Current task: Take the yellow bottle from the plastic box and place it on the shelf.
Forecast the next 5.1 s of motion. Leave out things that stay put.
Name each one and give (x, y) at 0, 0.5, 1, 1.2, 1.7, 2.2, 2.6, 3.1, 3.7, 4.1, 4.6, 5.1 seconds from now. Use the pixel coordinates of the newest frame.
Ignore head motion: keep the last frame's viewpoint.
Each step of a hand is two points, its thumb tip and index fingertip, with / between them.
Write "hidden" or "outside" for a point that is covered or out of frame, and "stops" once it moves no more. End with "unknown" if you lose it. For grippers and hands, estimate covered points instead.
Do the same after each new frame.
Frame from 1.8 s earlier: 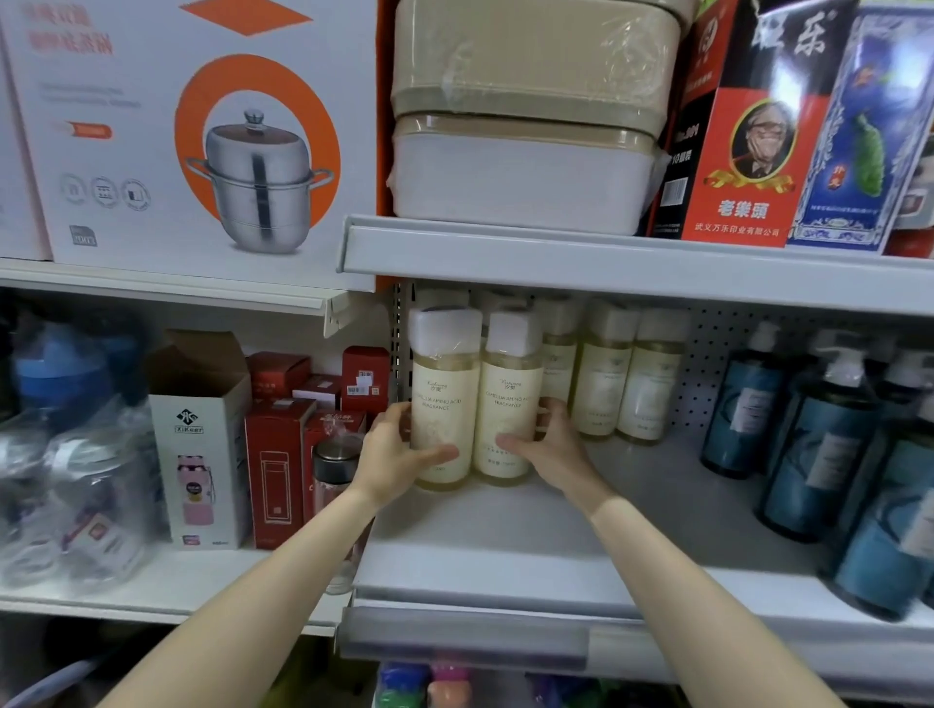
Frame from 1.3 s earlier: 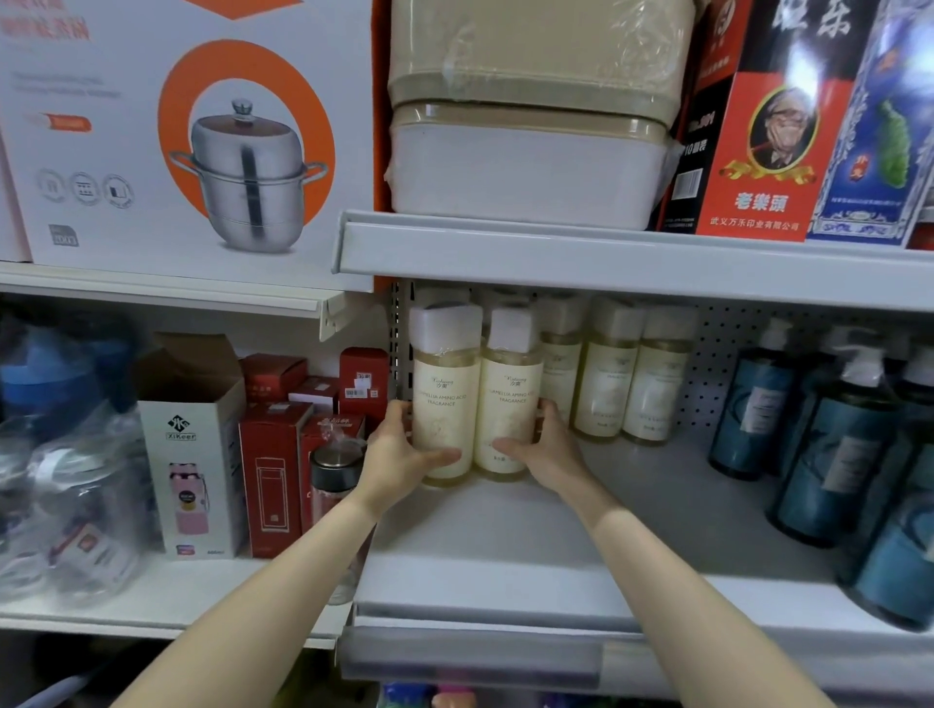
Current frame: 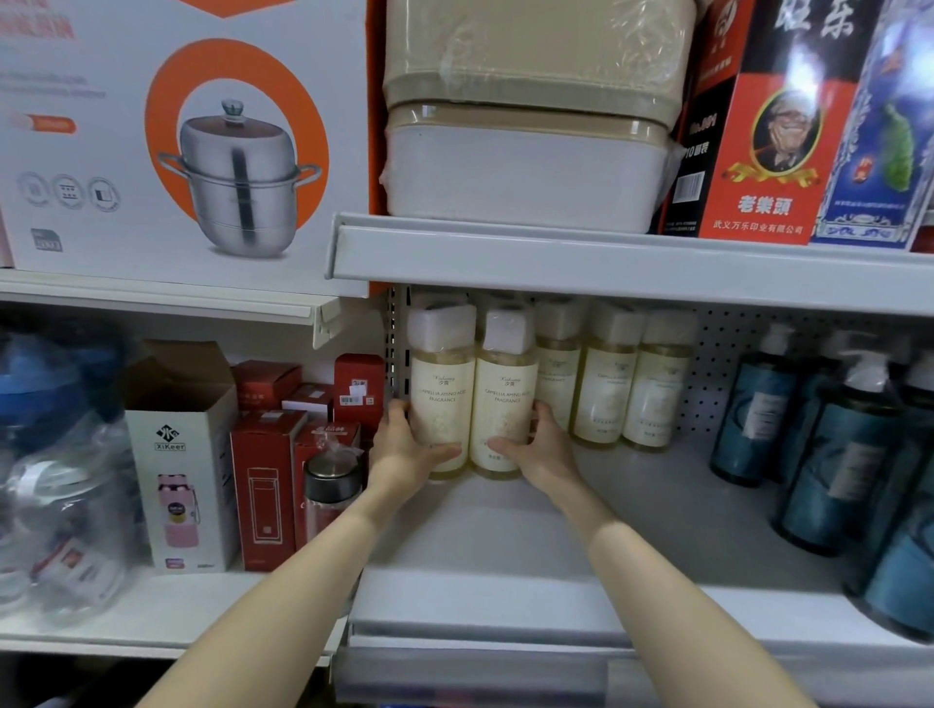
left hand: (461, 447)/(413, 403) (460, 446)/(412, 403) (457, 445)/(409, 401) (467, 442)/(415, 401) (615, 531)/(538, 485) outside outside outside outside outside outside outside
right hand: (483, 441)/(521, 401) (485, 439)/(519, 400) (504, 423)/(539, 388) (520, 415)/(549, 386) (655, 504)/(648, 481) outside outside outside outside outside outside outside

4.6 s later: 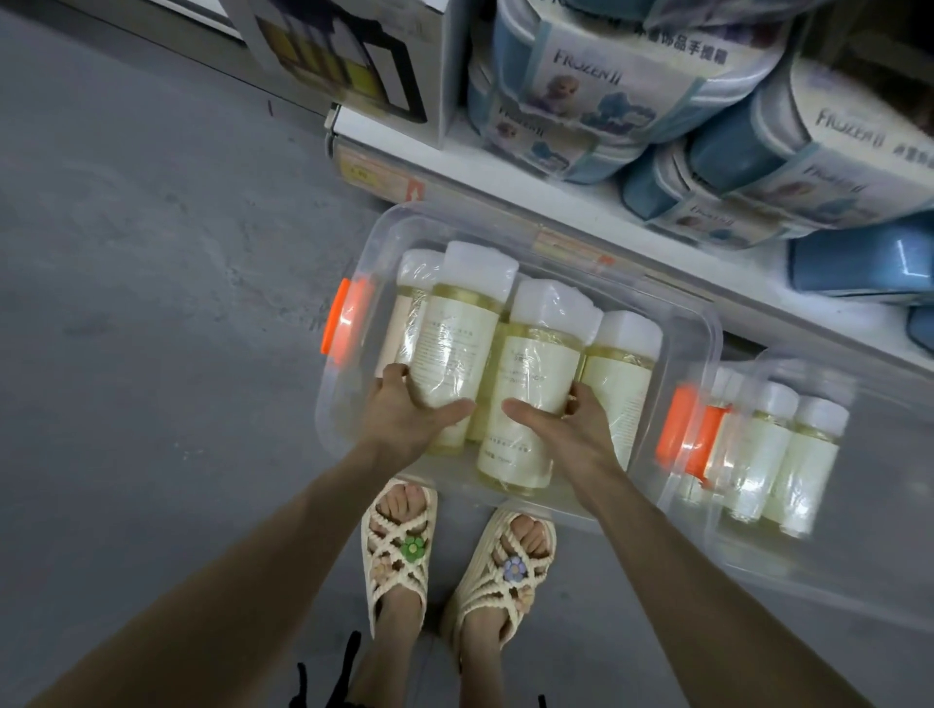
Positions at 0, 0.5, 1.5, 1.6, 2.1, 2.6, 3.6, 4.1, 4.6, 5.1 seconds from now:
yellow bottle with white cap: (455, 343) (447, 404) hidden hidden hidden hidden hidden hidden hidden hidden
yellow bottle with white cap: (533, 385) (553, 416) hidden hidden hidden hidden hidden hidden hidden hidden
left hand: (479, 405)/(415, 371) (464, 469)/(453, 437) unknown
right hand: (501, 401)/(544, 380) (523, 442)/(564, 399) unknown

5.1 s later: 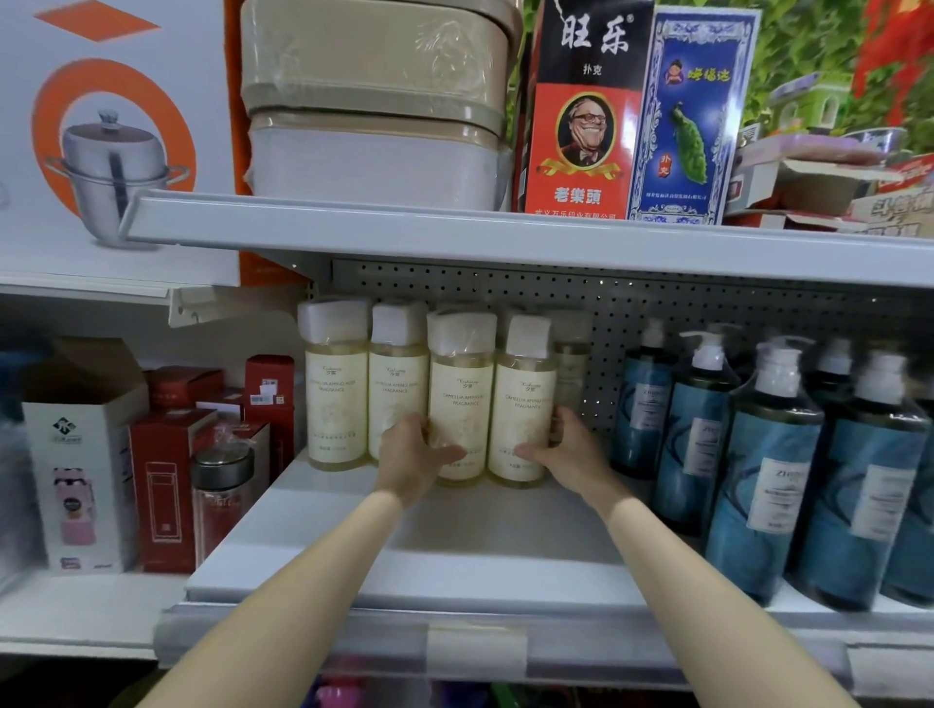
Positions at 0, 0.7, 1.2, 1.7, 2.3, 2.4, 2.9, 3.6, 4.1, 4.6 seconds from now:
yellow bottle with white cap: (460, 397) (459, 391) (459, 389) (458, 387) (458, 385) (458, 384) (579, 389) stops
yellow bottle with white cap: (522, 400) (519, 394) (517, 391) (516, 390) (515, 387) (516, 385) (658, 393) stops
left hand: (463, 448)/(434, 436) (463, 439)/(436, 433) (473, 441)/(430, 427) (464, 437)/(433, 432) (465, 439)/(433, 430) (466, 439)/(433, 424) (519, 445)/(472, 425) outside outside outside
right hand: (516, 450)/(539, 408) (512, 446)/(539, 405) (511, 443)/(535, 407) (511, 442)/(535, 406) (504, 442)/(534, 406) (506, 438)/(535, 400) (558, 434)/(573, 415) outside/(565, 696) outside outside

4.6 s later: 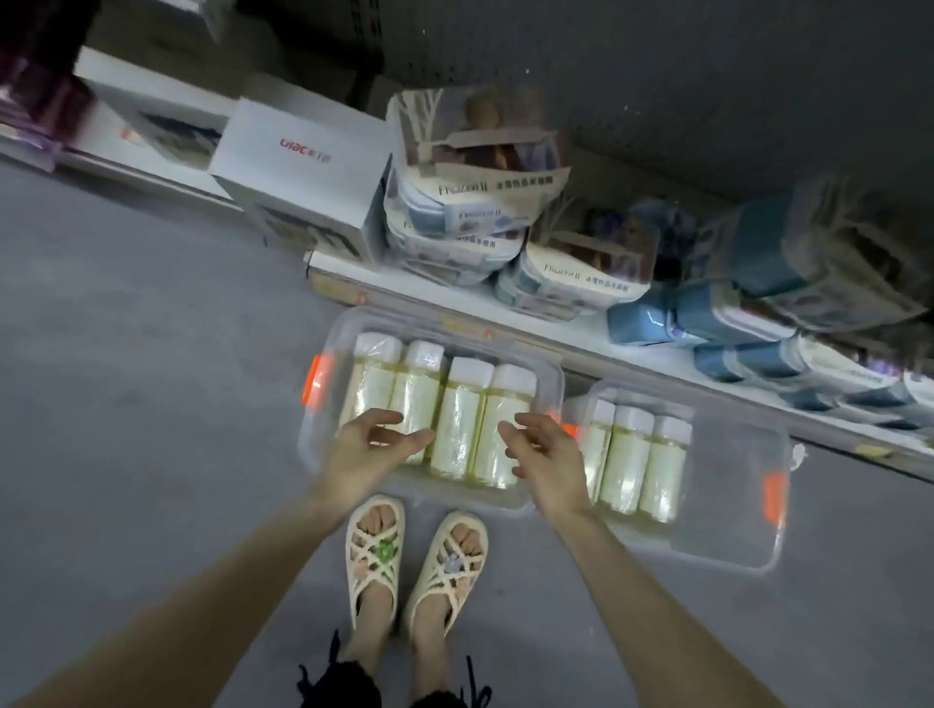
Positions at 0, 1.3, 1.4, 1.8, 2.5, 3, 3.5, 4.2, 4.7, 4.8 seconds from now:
yellow bottle with white cap: (460, 418) (463, 415) (462, 416) (446, 431) hidden hidden hidden hidden hidden hidden
yellow bottle with white cap: (504, 425) (504, 423) (504, 424) (505, 445) hidden hidden hidden hidden hidden hidden
left hand: (429, 430)/(406, 415) (486, 429)/(451, 424) (480, 435)/(458, 430) (460, 452)/(437, 434) unknown
right hand: (498, 421)/(507, 415) (485, 420)/(512, 417) (483, 424)/(508, 417) (485, 453)/(504, 433) unknown

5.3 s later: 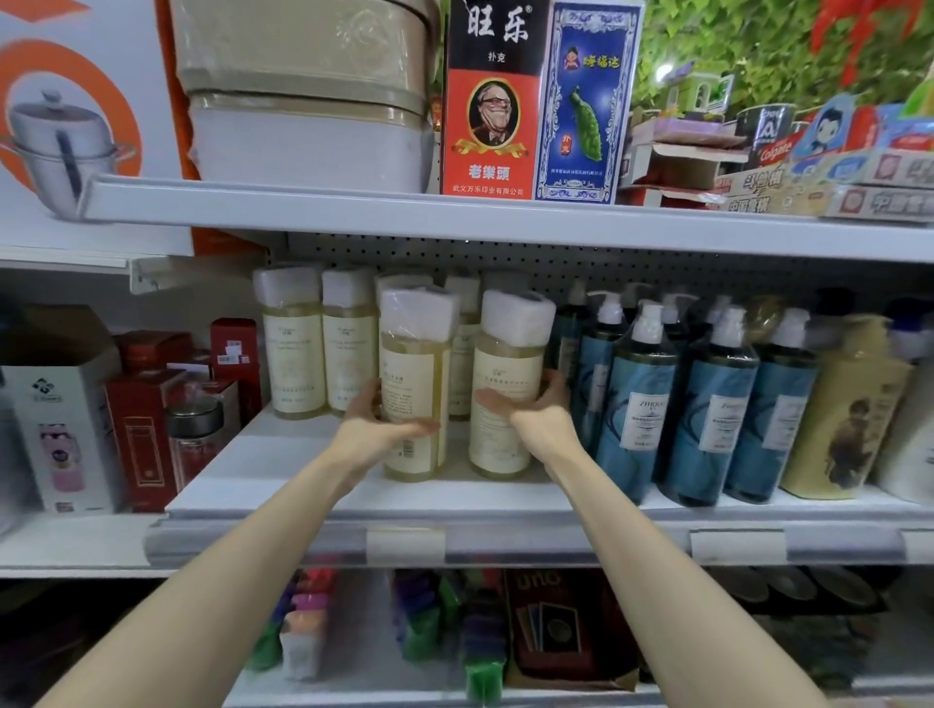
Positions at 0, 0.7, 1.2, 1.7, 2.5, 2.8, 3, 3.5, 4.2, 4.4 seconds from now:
yellow bottle with white cap: (508, 384) (510, 383) (512, 380) (512, 373) (511, 358) stops
left hand: (437, 426)/(407, 380) (438, 425)/(408, 379) (438, 425)/(408, 380) (445, 418)/(410, 377) (446, 406)/(412, 370) (447, 405)/(412, 370) (446, 406)/(411, 370) (447, 404)/(413, 370) (433, 400)/(401, 371) (413, 414)/(381, 381)
right hand: (478, 388)/(534, 366) (494, 401)/(531, 377) (488, 401)/(540, 377) (490, 403)/(534, 374) (495, 391)/(529, 364) (495, 387)/(529, 362) (495, 385)/(531, 361) (495, 385)/(534, 361) (460, 380)/(456, 376) (437, 378)/(437, 374)

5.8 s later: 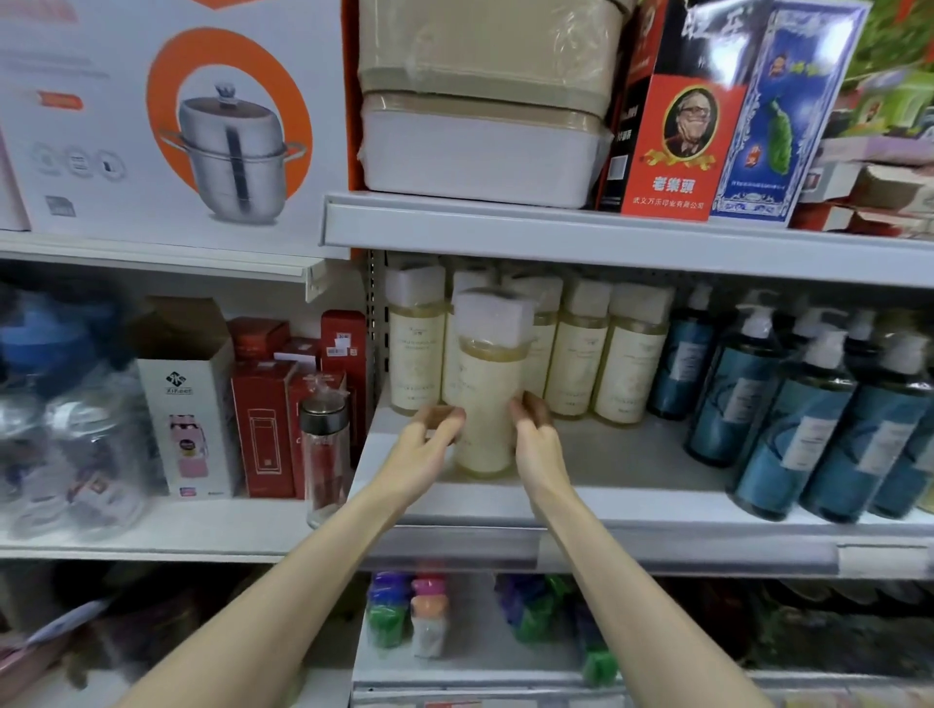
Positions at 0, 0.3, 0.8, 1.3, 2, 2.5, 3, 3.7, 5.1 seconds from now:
yellow bottle with white cap: (489, 384) (482, 384) (465, 383) (452, 379) (415, 370) (414, 370) (414, 370) (414, 371) hidden
left hand: (459, 407)/(459, 403) (456, 379)/(451, 377) (440, 397)/(435, 391) (436, 396)/(425, 371) (404, 396)/(395, 364) (412, 413)/(398, 384) (410, 412)/(396, 385) (408, 420)/(379, 394) outside
right hand: (511, 396)/(517, 385) (501, 400)/(525, 379) (493, 378)/(491, 378) (470, 375)/(481, 361) (431, 370)/(439, 356) (425, 389)/(430, 374) (422, 387)/(431, 374) (458, 410)/(469, 391) outside

